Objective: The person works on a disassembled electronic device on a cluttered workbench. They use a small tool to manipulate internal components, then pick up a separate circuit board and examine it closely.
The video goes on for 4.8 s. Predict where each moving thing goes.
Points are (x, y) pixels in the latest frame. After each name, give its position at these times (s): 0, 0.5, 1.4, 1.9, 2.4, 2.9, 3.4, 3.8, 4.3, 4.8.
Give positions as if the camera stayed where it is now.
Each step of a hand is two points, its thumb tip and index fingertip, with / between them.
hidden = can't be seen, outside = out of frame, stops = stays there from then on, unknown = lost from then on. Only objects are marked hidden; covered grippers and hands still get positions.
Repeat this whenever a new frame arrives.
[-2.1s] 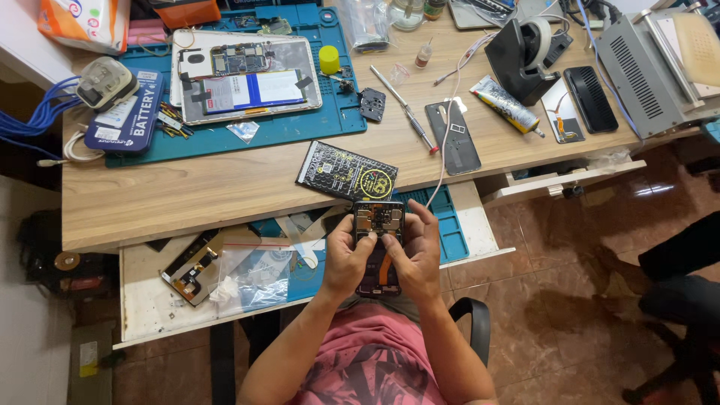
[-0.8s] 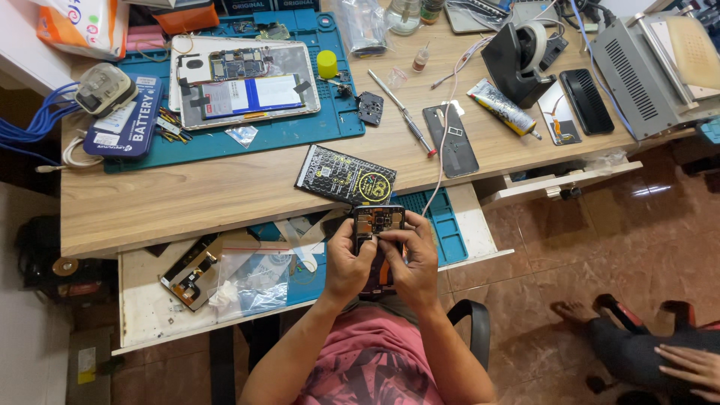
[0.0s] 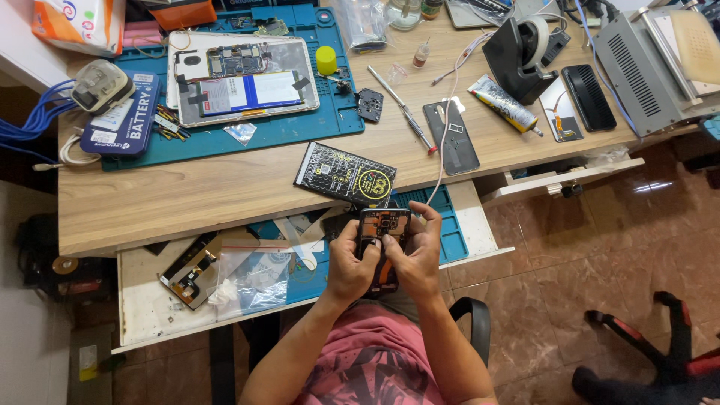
left hand: (373, 239)/(380, 239) (373, 242)/(381, 237) (379, 239)/(387, 233) (382, 234)/(384, 228) (383, 234)/(382, 233) (397, 242)/(387, 223) (393, 237)/(383, 219) (397, 247)/(390, 225) (388, 234)/(389, 222) (387, 234)/(391, 229)
right hand: (384, 238)/(412, 204) (385, 239)/(416, 200) (390, 238)/(419, 192) (393, 241)/(416, 195) (400, 240)/(417, 197) (402, 233)/(418, 205) (399, 235)/(398, 224) (403, 234)/(418, 197) (401, 230)/(413, 192) (398, 232)/(408, 197)

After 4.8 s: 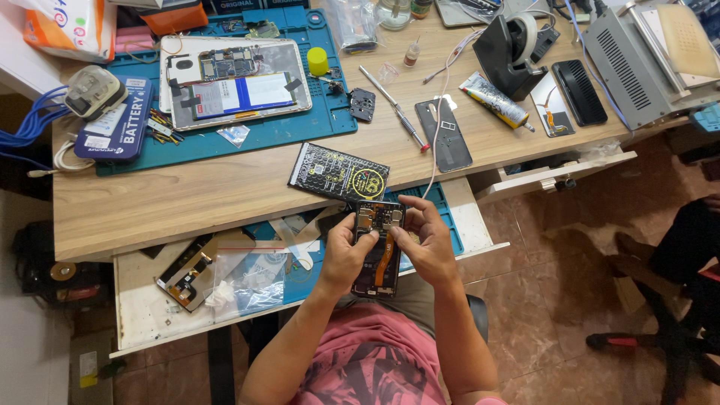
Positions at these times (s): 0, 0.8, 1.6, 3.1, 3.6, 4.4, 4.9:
opened smartphone with orange flex cable: (378, 249) (379, 247) (358, 214) (367, 234) (365, 236) (364, 236) (333, 209)
left hand: (380, 232)/(384, 227) (376, 237)/(383, 221) (356, 212)/(344, 190) (360, 220)/(366, 196) (356, 219)/(369, 208) (358, 224)/(366, 209) (332, 209)/(335, 176)
right hand: (392, 230)/(401, 195) (402, 225)/(401, 195) (389, 238)/(403, 197) (378, 217)/(383, 185) (365, 218)/(371, 173) (365, 217)/(372, 180) (419, 200)/(419, 186)

